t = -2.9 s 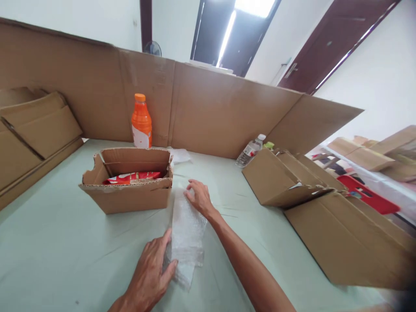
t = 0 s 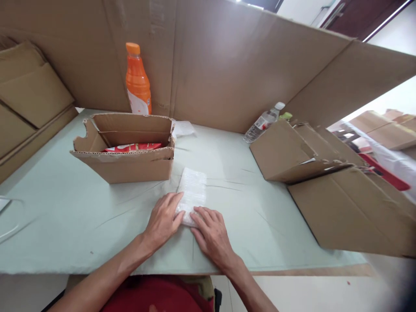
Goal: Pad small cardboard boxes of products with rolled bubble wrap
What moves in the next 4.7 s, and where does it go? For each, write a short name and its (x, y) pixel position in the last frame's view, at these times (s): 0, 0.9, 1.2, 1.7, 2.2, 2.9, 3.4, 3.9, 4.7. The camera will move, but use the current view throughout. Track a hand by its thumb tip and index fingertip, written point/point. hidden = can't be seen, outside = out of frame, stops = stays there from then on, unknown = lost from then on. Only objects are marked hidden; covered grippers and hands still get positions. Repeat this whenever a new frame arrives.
small cardboard box with red and orange packets: (128, 151) (128, 151) (128, 151) (128, 151) (128, 151) (128, 151) (128, 151) (128, 151) (195, 177)
layered bubble wrap: (191, 198) (181, 213) (181, 225) (177, 215) (198, 192) (135, 143) (139, 161) (142, 159) (190, 185)
left hand: (180, 212)/(185, 196) (176, 220)/(169, 199) (179, 224)/(173, 201) (169, 229)/(178, 215) (151, 207)/(161, 199) (148, 199)/(151, 192) (146, 195)/(152, 193) (97, 175)/(92, 167) (166, 186)/(162, 180)
right hand: (197, 227)/(189, 216) (187, 221)/(184, 212) (188, 227)/(191, 207) (185, 221)/(187, 198) (203, 190)/(206, 188) (140, 134)/(140, 128) (152, 153)/(153, 154) (178, 167)/(180, 156) (221, 215)/(242, 176)

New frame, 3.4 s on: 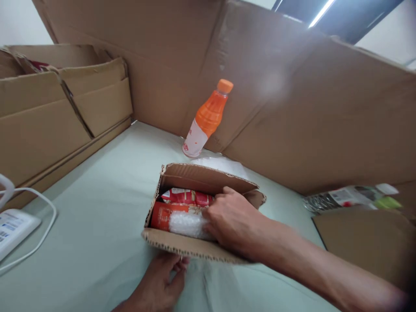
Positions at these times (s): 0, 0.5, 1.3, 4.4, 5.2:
small cardboard box with red and orange packets: (198, 215) (198, 215) (278, 296) outside outside
small cardboard box with two red snack bags: (38, 121) (38, 121) hidden (188, 249) (170, 223)
layered bubble wrap: (188, 224) (193, 221) (253, 288) hidden hidden
bubble wrap sheet: hidden hidden hidden (256, 187) (262, 193)
left hand: (182, 272)/(190, 268) (139, 244)/(133, 217) (219, 278)/(205, 251) (151, 281)/(140, 250) unknown
right hand: (212, 224)/(219, 231) (249, 263)/(247, 236) outside outside/(241, 265) (268, 182)/(259, 181)

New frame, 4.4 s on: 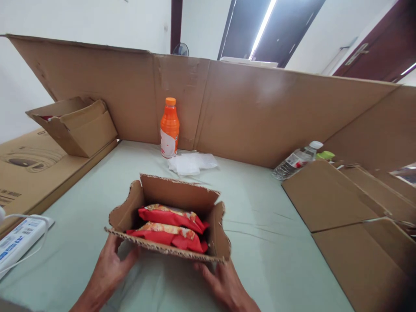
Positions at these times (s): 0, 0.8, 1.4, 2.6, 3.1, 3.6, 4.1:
small cardboard box with two red snack bags: (170, 224) (156, 207) (147, 196) (150, 198) (154, 199) stops
bubble wrap sheet: (203, 161) (215, 167) (231, 213) (234, 230) (234, 230) (240, 246) (236, 245)
bubble wrap sheet: (186, 166) (186, 166) (186, 166) (223, 197) (228, 200) (232, 232) (230, 233)
right hand: (193, 253)/(201, 217) (222, 160)/(221, 162) (234, 229)/(230, 215) (238, 185)/(236, 189) (243, 190)/(248, 175) (245, 241)/(239, 223) (243, 245)/(239, 230)

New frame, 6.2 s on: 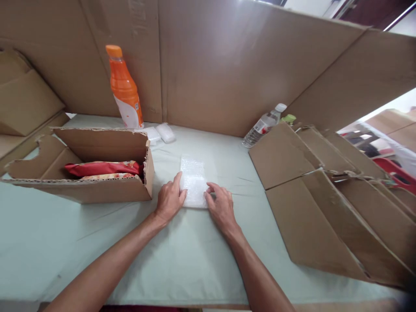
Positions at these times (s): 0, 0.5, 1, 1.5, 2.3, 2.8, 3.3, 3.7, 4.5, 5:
small cardboard box with two red snack bags: (90, 168) (90, 168) (90, 168) (90, 168) (90, 168) (90, 168) (90, 168) (90, 168) (90, 168) (105, 163)
bubble wrap sheet: (194, 185) (193, 184) (188, 205) (183, 213) (169, 241) (169, 234) (176, 154) (101, 154) (92, 150) (113, 148)
bubble wrap sheet: (194, 183) (193, 181) (188, 202) (183, 213) (169, 241) (169, 233) (175, 154) (101, 154) (92, 150) (113, 148)
left hand: (183, 190)/(181, 174) (182, 204)/(191, 188) (177, 215)/(181, 197) (166, 236)/(165, 215) (163, 244)/(169, 223) (163, 242)/(170, 214) (103, 219)/(99, 201) (106, 213)/(113, 204) (68, 211)/(75, 201) (85, 184)/(76, 174)
right hand: (208, 194)/(206, 186) (198, 203)/(192, 202) (199, 231)/(192, 223) (188, 230)/(183, 222) (183, 242)/(185, 217) (174, 230)/(171, 224) (175, 171)/(180, 162) (116, 155)/(120, 158) (127, 138)/(124, 127) (150, 183)/(151, 166)

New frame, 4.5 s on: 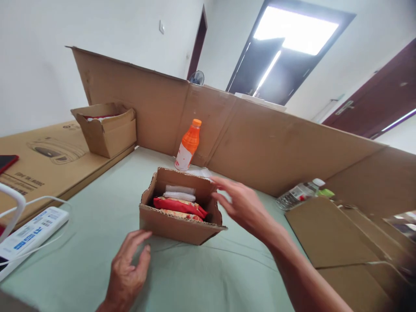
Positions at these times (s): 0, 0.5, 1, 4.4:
small cardboard box with two red snack bags: (180, 208) (179, 204) (258, 256) (305, 225)
small cardboard box with white and maroon snack bag: (107, 130) (107, 130) (107, 130) (149, 209)
bubble wrap sheet: (180, 193) (183, 190) (259, 236) hidden
bubble wrap sheet: (180, 193) (183, 190) (259, 236) hidden
left hand: (146, 244)/(151, 235) (159, 219)/(147, 205) (215, 258)/(207, 234) (137, 230)/(126, 212)
right hand: (215, 193)/(208, 182) (209, 232)/(209, 215) outside/(300, 279) (189, 242)/(189, 215)

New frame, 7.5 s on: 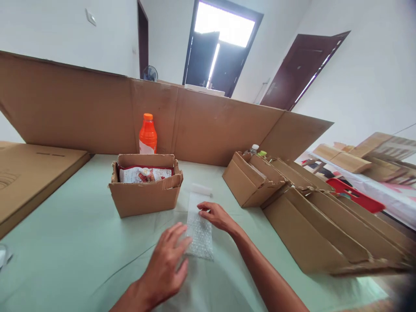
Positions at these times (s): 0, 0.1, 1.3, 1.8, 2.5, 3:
bubble wrap strip with curled end: (200, 224) (200, 224) (194, 229) (191, 230) (191, 239) (186, 250)
left hand: (176, 258)/(187, 240) (193, 262)/(201, 247) (180, 258)/(188, 236) (179, 246)/(183, 229) (182, 257)/(185, 237) (177, 253)/(172, 235)
right hand: (199, 212)/(195, 209) (192, 203)/(192, 201) (201, 261)/(192, 257) (203, 268)/(194, 255) stops

